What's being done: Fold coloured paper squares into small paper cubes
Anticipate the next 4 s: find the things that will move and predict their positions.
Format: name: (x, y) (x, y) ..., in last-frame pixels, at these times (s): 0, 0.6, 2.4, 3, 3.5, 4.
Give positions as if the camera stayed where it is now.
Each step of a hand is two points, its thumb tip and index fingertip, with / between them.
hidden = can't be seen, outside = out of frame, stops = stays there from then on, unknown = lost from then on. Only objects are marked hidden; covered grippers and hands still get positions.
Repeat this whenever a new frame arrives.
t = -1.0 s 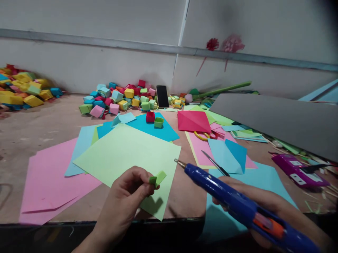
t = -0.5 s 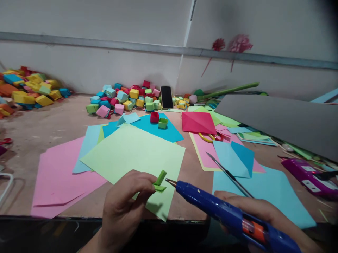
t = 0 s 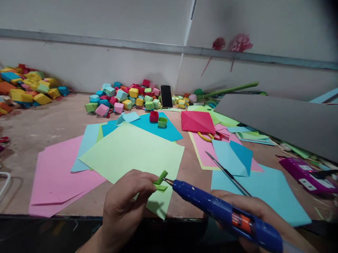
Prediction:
blue hot glue gun: (224, 213) (221, 222) (229, 168) (231, 169) (230, 198) (216, 216)
right hand: (236, 243)/(213, 214) (230, 241)/(221, 230) (231, 169)/(210, 171) (230, 191)/(217, 174) (224, 213)/(211, 194) (213, 229)/(204, 218)

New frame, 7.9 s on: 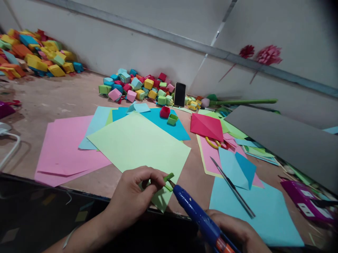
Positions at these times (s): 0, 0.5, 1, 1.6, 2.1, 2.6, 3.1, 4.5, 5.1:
blue hot glue gun: hidden hidden hidden (210, 181) (214, 178) (243, 221) (220, 214) (224, 252) (283, 214)
folded green paper strip: (168, 181) (170, 181) (169, 183) (185, 206) (188, 206) (167, 186) (165, 179) (173, 197) (176, 190)
left hand: (158, 183)/(164, 190) (158, 184)/(165, 190) (160, 185)/(165, 193) (179, 206)/(180, 217) (176, 213)/(181, 225) (165, 187)/(162, 193) (168, 182)/(159, 185) (175, 203)/(163, 194) (177, 199)/(167, 190)

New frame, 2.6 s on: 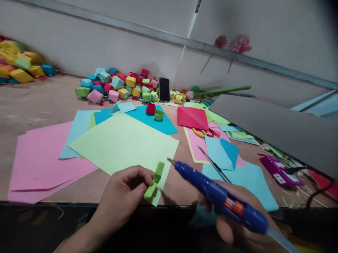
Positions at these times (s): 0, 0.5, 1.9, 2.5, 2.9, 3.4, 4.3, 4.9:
blue hot glue gun: (221, 198) (204, 196) (208, 228) (251, 185) (212, 175) (205, 174) (204, 173) (248, 159)
folded green paper strip: (155, 181) (152, 174) (160, 190) (164, 183) (175, 181) (170, 179) (176, 191) (171, 184)
left hand: (154, 182)/(150, 188) (154, 176)/(146, 181) (162, 195)/(152, 189) (165, 190)/(155, 184) (169, 185)/(170, 176) (167, 183)/(170, 184) (173, 191)/(178, 204) (170, 189)/(166, 196)
right hand: (217, 219)/(207, 206) (201, 229)/(207, 214) (219, 205)/(222, 222) (212, 198)/(220, 194) (177, 185)/(183, 180) (175, 183)/(181, 180) (178, 184)/(184, 188) (230, 168)/(235, 163)

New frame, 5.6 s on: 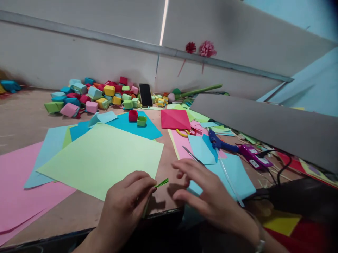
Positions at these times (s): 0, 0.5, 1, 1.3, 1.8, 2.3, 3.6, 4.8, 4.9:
folded green paper strip: (160, 185) (150, 195) (150, 200) (152, 198) (151, 203) (144, 201) (151, 200) stops
left hand: (151, 187)/(156, 187) (144, 195)/(149, 201) (149, 203)/(154, 199) (148, 209)/(153, 213) (147, 202)/(151, 208) (143, 197)/(144, 194) (144, 195)/(147, 200) (142, 198)/(148, 203) (144, 201)/(149, 200)
right hand: (178, 186)/(175, 163) (152, 198)/(150, 200) (151, 195)/(151, 196) (153, 200)/(150, 201) (156, 200)/(152, 204) (152, 206)/(144, 202) (155, 205)/(155, 208) (151, 205)/(150, 211) (152, 203)/(149, 209)

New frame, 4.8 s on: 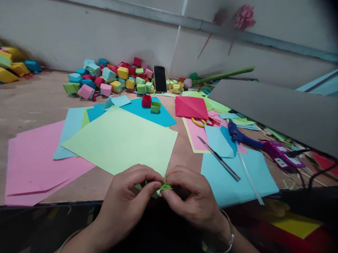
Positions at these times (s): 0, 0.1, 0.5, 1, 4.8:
blue hot glue gun: (238, 136) (238, 136) (238, 136) (238, 136) (214, 201)
folded green paper strip: (165, 187) (166, 185) (167, 185) (160, 192) (166, 167)
left hand: (158, 181)/(164, 187) (159, 185)/(165, 184) (158, 186)/(166, 188) (151, 189)/(149, 186) (174, 175)/(166, 176)
right hand: (166, 189)/(165, 194) (167, 188)/(164, 192) (168, 185)/(164, 185) (164, 193)/(165, 206) (219, 214)/(209, 209)

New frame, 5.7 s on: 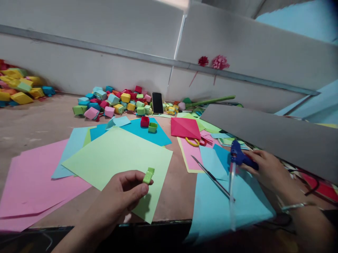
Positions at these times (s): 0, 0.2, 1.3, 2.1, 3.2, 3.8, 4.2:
blue hot glue gun: (239, 156) (244, 163) stops
folded green paper strip: (148, 176) (146, 174) (135, 176) (144, 181) (145, 187) (150, 186) hidden
open green paper box: (153, 128) (153, 128) (140, 182) (148, 190) (152, 200) (160, 180) (158, 168)
left hand: (153, 185)/(148, 187) (150, 180)/(147, 181) (130, 185)/(138, 186) (137, 193)/(148, 193) (135, 205)/(146, 202) (143, 194)/(148, 188) unknown
right hand: (243, 163)/(243, 156) (240, 151)/(238, 151) (155, 195)/(142, 183) (160, 202)/(150, 190) (159, 208)/(147, 202) (161, 195)/(160, 196) (159, 175)/(159, 173)

